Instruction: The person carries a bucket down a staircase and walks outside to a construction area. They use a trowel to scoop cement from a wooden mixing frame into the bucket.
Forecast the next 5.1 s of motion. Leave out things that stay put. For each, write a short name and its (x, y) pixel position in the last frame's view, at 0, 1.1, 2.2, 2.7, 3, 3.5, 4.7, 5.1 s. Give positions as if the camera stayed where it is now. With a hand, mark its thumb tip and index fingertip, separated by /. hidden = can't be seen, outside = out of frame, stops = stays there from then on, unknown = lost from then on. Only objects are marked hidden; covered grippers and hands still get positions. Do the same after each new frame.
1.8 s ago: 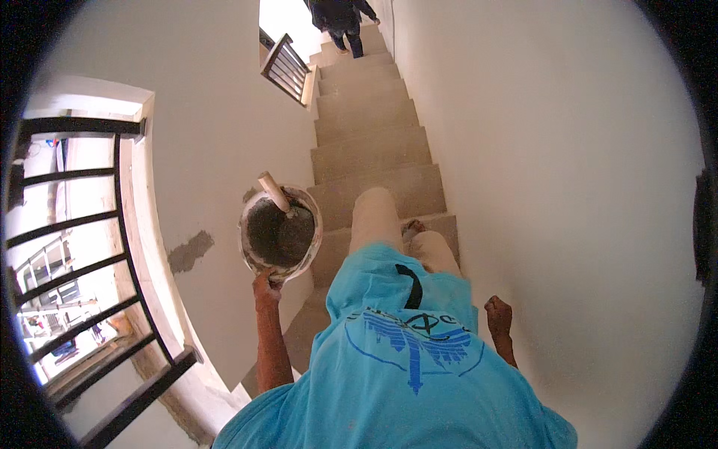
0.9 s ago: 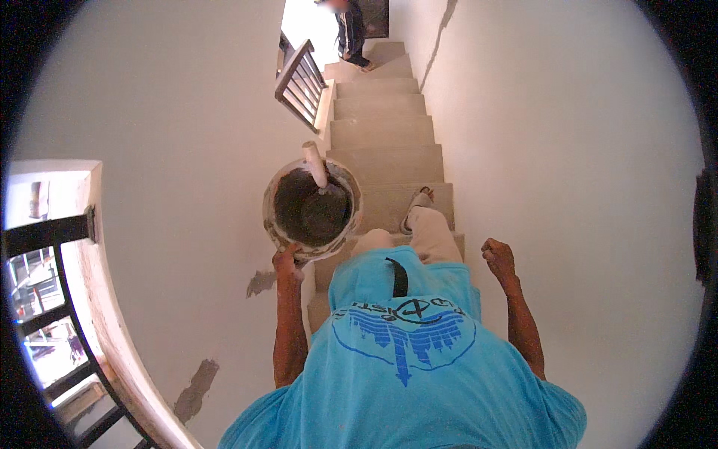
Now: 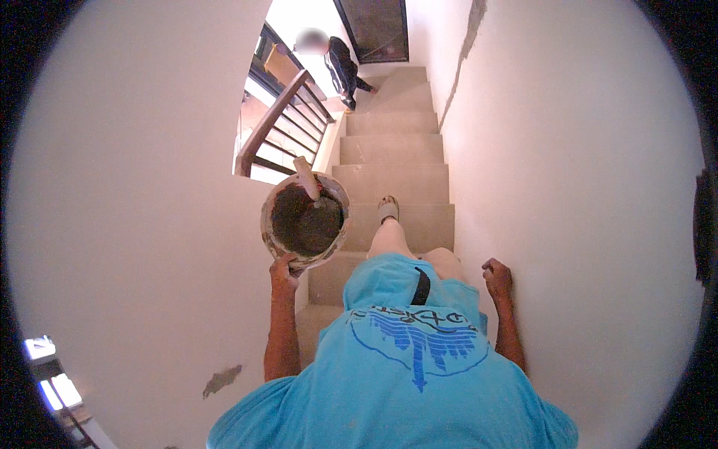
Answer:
cement-stained orange bucket: (305, 220) (298, 145) (321, 94) (330, 87) (334, 88) (336, 83) (342, 76) (335, 81)
trowel with wooden handle: (310, 185) (301, 119) (325, 77) (334, 72) (337, 73) (338, 69) (341, 64) (335, 71)
left hand: (292, 253)/(292, 252) (294, 175)/(287, 174) (314, 110)/(313, 110) (322, 99)/(322, 102) (326, 100)/(326, 103) (331, 95)/(330, 98) (340, 86)/(339, 88) (334, 92)/(334, 95)
right hand: (487, 274)/(487, 268) (447, 175)/(449, 176) (437, 121)/(438, 115) (468, 89)/(466, 79) (471, 91)/(468, 82) (472, 97)/(468, 89) (472, 112)/(472, 108) (453, 94)/(455, 93)

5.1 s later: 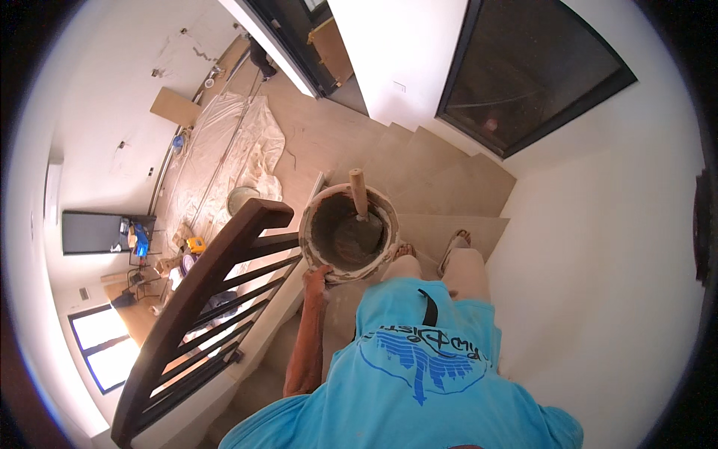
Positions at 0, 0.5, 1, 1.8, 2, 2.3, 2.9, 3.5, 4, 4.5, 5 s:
cement-stained orange bucket: (348, 231) (320, 219) (324, 222) (335, 225) (330, 226) (324, 215) (325, 203) (334, 209) (321, 209) (312, 181) (300, 192)
trowel with wooden handle: (360, 204) (323, 185) (320, 192) (326, 205) (318, 207) (310, 200) (313, 186) (322, 193) (307, 195) (304, 166) (291, 179)
left hand: (330, 267)/(327, 262) (310, 255)/(307, 251) (320, 251)/(315, 250) (339, 249)/(336, 251) (339, 250)/(336, 252) (337, 236)/(334, 237) (331, 222)/(329, 223) (342, 229)/(340, 229) (332, 226)/(331, 229) (318, 197)/(317, 197) (309, 206)/(307, 207)
right hand: (495, 341)/(498, 335) (487, 321)/(488, 318) (492, 311)/(493, 313) (477, 196)/(479, 197) (459, 175)/(459, 176) (443, 163)/(443, 164) (453, 176)/(453, 175) (407, 136)/(404, 136) (395, 144)/(396, 142) (359, 138)/(356, 139) (298, 157)/(285, 155)

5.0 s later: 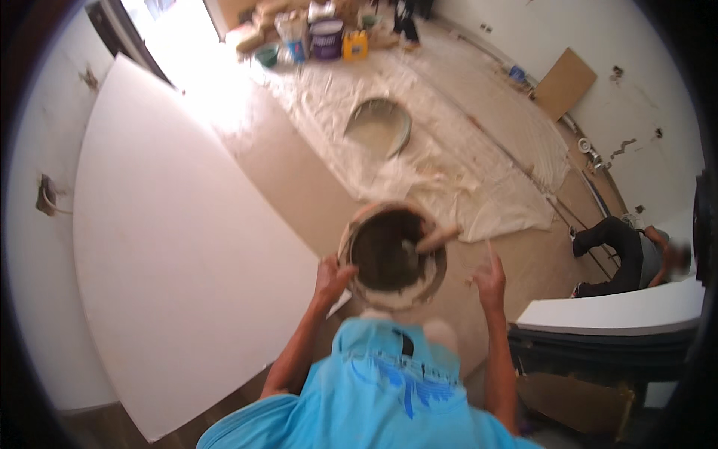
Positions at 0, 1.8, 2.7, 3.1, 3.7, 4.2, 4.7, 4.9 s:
cement-stained orange bucket: (392, 256) (348, 271) (336, 294) (335, 297) (338, 304) (348, 318) (333, 314) (331, 310)
trowel with wooden handle: (429, 244) (388, 237) (385, 290) (365, 285) (351, 299) (381, 301) (365, 308) (364, 301)
left hand: (351, 271)/(352, 262) (341, 317)/(334, 316) (334, 335)/(330, 334) (333, 340)/(329, 337) (334, 344)/(327, 338) (347, 357)/(338, 352) (336, 356)/(330, 350) (337, 352)/(329, 346)
right hand: (476, 275)/(488, 245) (425, 221)/(398, 217) (421, 274)/(402, 276) (407, 275)/(383, 280) (386, 293)/(364, 297) (412, 297)/(395, 283) (393, 306)/(383, 297) (396, 300)/(382, 291)

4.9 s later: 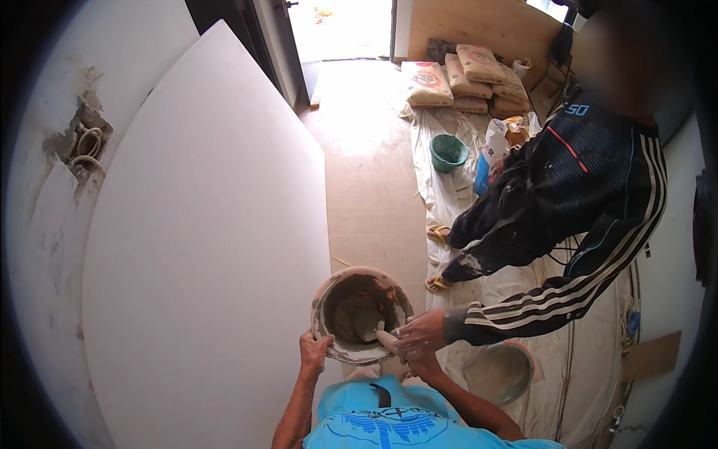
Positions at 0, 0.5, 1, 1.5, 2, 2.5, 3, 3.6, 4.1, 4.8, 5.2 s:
cement-stained orange bucket: (361, 314) (362, 315) (352, 304) (352, 305) (336, 309) (311, 314) (312, 301) (323, 210) (326, 189) (329, 121) (330, 101)
left hand: (332, 338)/(332, 332) (332, 337)/(331, 332) (322, 326)/(323, 321) (322, 331)/(321, 325) (314, 339)/(309, 331) (304, 347)/(303, 347) (298, 324)/(298, 323) (310, 228)/(307, 230) (319, 201)/(314, 205) (324, 125)/(319, 130) (327, 103)/(322, 107)
right hand: (400, 352)/(398, 340) (408, 353)/(405, 349) (415, 352)/(408, 346) (439, 379)/(439, 372) (464, 391)/(467, 389) (482, 346)/(482, 346) (481, 301)/(480, 301) (462, 303)/(462, 304) (461, 226)/(461, 231) (445, 166)/(446, 170) (432, 148)/(433, 152)

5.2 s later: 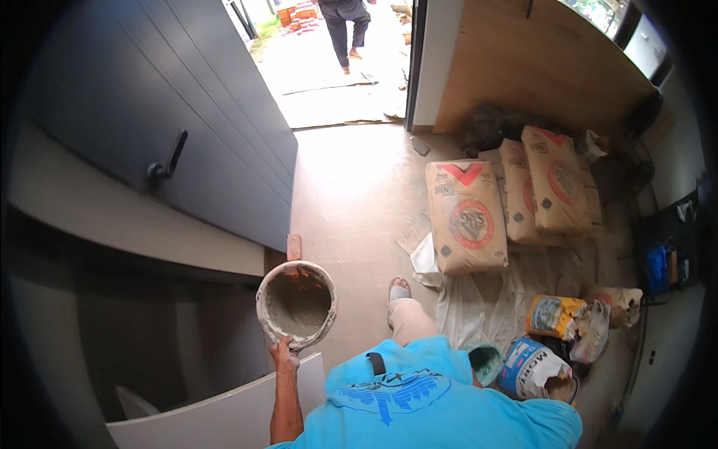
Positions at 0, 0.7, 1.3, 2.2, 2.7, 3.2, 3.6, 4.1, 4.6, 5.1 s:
cement-stained orange bucket: (296, 303) (306, 163) (324, 84) (303, 61) (306, 54) (294, 67) (293, 73) (286, 76) (283, 59) (289, 51)
left hand: (290, 335)/(285, 330) (294, 183)/(287, 184) (310, 94)/(304, 97) (291, 65)/(289, 70) (295, 59)/(293, 63) (286, 72)/(285, 75) (285, 77)/(285, 81) (277, 79)/(278, 83) (274, 62)/(273, 64) (281, 52)/(280, 55)
right hand: (454, 365)/(455, 366) (454, 195)/(450, 196) (441, 172)/(440, 174) (406, 117)/(407, 121) (398, 100)/(399, 103) (413, 62)/(413, 63) (427, 17)/(432, 14) (394, 53)/(395, 55) (375, 58)/(377, 61) (377, 54)/(378, 56)

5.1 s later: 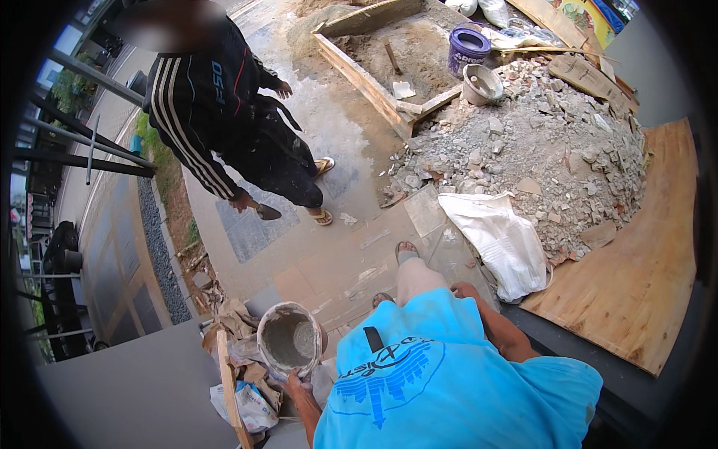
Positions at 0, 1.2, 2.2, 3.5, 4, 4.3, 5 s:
cement-stained orange bucket: (291, 339) (334, 211) (264, 214) (268, 99) (262, 81) (257, 85) (266, 78)
left hand: (294, 367)/(294, 366) (321, 245)/(320, 243) (257, 236)/(259, 238) (252, 106)/(254, 110) (247, 88)/(247, 91) (243, 91)/(241, 94) (257, 82)/(252, 86)
right hand: (454, 297)/(451, 289) (469, 297)/(470, 293) (429, 216)/(429, 216) (413, 138)/(416, 137) (468, 104)/(481, 108) (481, 97)/(493, 101) (498, 109)/(498, 113)

